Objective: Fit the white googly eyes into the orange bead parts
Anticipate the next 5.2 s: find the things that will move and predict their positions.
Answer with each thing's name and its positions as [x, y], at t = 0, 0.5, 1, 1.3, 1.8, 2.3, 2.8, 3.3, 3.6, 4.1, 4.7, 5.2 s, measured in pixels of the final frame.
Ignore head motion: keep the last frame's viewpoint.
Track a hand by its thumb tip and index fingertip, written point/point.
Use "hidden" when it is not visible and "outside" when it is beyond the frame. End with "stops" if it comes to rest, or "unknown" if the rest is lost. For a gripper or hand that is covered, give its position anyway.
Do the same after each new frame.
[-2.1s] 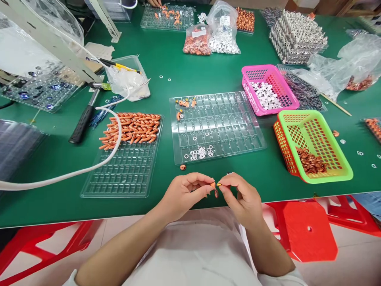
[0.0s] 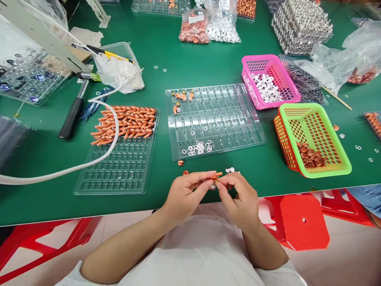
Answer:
orange bead assembly with googly eye: [214, 180] [212, 182] [211, 184] [213, 184] [215, 190] [210, 187] [209, 185] [208, 183] [210, 183] [211, 184] [209, 186] [207, 182]
left hand: [215, 182]/[219, 174] [211, 182]/[217, 178] [209, 185]/[216, 181] [210, 184]/[218, 178] [213, 191]/[220, 185] [211, 183]/[214, 182] [208, 185]/[212, 183] [207, 184]/[211, 182] [210, 183]/[215, 181] [208, 185]/[216, 181] [207, 188]/[213, 185] [208, 179]/[210, 178]
right hand: [221, 184]/[218, 187] [218, 186]/[213, 185] [216, 186]/[213, 187] [219, 185]/[215, 187] [216, 184]/[218, 186] [217, 184]/[214, 178] [213, 186]/[211, 184] [212, 184]/[210, 183] [214, 184]/[214, 183] [214, 185]/[214, 183] [211, 187]/[213, 186] [216, 193]/[216, 186]

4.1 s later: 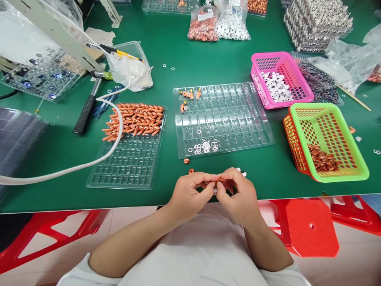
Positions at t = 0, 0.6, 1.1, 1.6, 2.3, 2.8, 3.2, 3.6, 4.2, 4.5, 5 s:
orange bead assembly with googly eye: [217, 184] [215, 186] [213, 181] [220, 180] [220, 177] [220, 177] [221, 177] [220, 177] [221, 185] [221, 191] [223, 193]
left hand: [214, 184]/[222, 181] [213, 187]/[219, 185] [215, 179]/[216, 177] [215, 179]/[224, 177] [215, 176]/[222, 174] [215, 178]/[223, 174] [214, 184]/[227, 174] [215, 183]/[226, 177] [220, 190]/[223, 188] [218, 193]/[226, 194] [215, 194]/[225, 196]
right hand: [220, 184]/[220, 182] [217, 187]/[219, 185] [222, 193]/[222, 186] [224, 184]/[220, 181] [221, 187]/[222, 181] [223, 184]/[222, 175] [225, 184]/[223, 175] [224, 186]/[220, 176] [225, 191]/[222, 182] [225, 196]/[223, 187] [225, 197]/[223, 190]

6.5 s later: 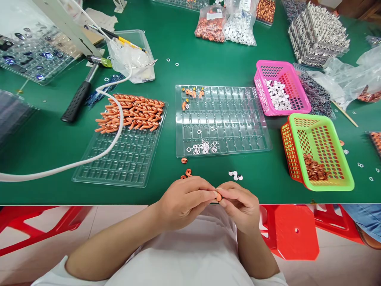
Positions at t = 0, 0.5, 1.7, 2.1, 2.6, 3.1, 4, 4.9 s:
left hand: [210, 197]/[219, 199] [209, 196]/[217, 198] [218, 193]/[215, 199] [217, 197]/[216, 199] [218, 196]/[216, 200] [216, 198]/[216, 197] [214, 195]/[221, 195] [208, 199]/[222, 193]
right hand: [221, 202]/[221, 192] [219, 200]/[220, 191] [221, 200]/[217, 195] [220, 201]/[215, 193] [218, 202]/[215, 193] [217, 200]/[212, 192] [218, 199]/[217, 190] [219, 199]/[220, 193]

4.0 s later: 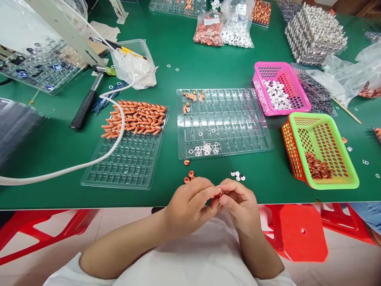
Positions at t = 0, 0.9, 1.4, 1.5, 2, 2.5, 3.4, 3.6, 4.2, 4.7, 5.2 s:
left hand: [217, 195]/[223, 195] [210, 200]/[225, 193] [218, 196]/[221, 190] [219, 196]/[220, 189] [217, 194]/[214, 191] [217, 193]/[210, 187] [219, 206]/[218, 184] [218, 207]/[217, 185] [217, 211]/[218, 187] [218, 208]/[217, 184] [217, 194]/[217, 187]
right hand: [221, 199]/[220, 190] [222, 199]/[222, 193] [219, 197]/[218, 193] [219, 197]/[217, 192] [217, 198]/[215, 191] [217, 199]/[216, 182] [218, 200]/[217, 186] [219, 201]/[218, 188] [218, 203]/[215, 188] [217, 198]/[216, 183] [216, 201]/[213, 185]

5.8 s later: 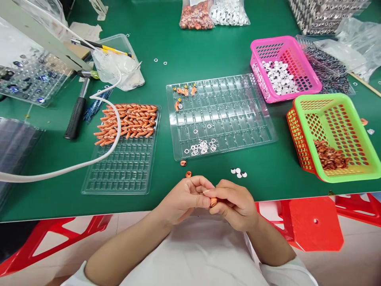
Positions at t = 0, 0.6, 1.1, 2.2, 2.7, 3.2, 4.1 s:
orange bead assembly with googly eye: [213, 201] [214, 194] [212, 195] [211, 199] [169, 170] [104, 145] hidden
left hand: [214, 202]/[211, 193] [215, 202]/[213, 185] [217, 205]/[217, 185] [208, 211]/[208, 194] [159, 178]/[165, 177] [109, 145]/[115, 143] [115, 148]/[111, 146]
right hand: [213, 206]/[205, 196] [218, 198]/[209, 187] [217, 200]/[210, 188] [215, 201]/[203, 191] [195, 198]/[193, 178] [212, 189]/[205, 179] [259, 181]/[255, 173]

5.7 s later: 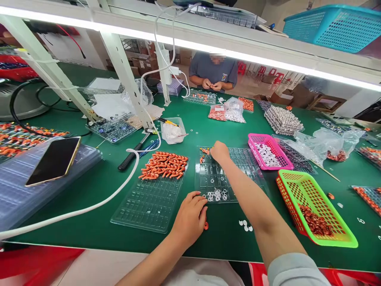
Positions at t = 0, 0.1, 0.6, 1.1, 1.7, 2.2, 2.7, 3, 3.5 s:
orange bead assembly with yellow tip: hidden [213, 151] [238, 225] [235, 230] [240, 238] [242, 238] [240, 243] [242, 246] [246, 252]
small white ring: hidden hidden hidden hidden hidden [233, 231] [232, 237] [232, 241] [229, 229]
left hand: [204, 207]/[210, 201] [204, 207]/[210, 199] [238, 238]/[236, 224] [234, 235]/[233, 230] [230, 233]/[238, 230] [230, 232]/[236, 231] [228, 236]/[231, 242] [229, 237]/[229, 247] [224, 225]/[225, 232]

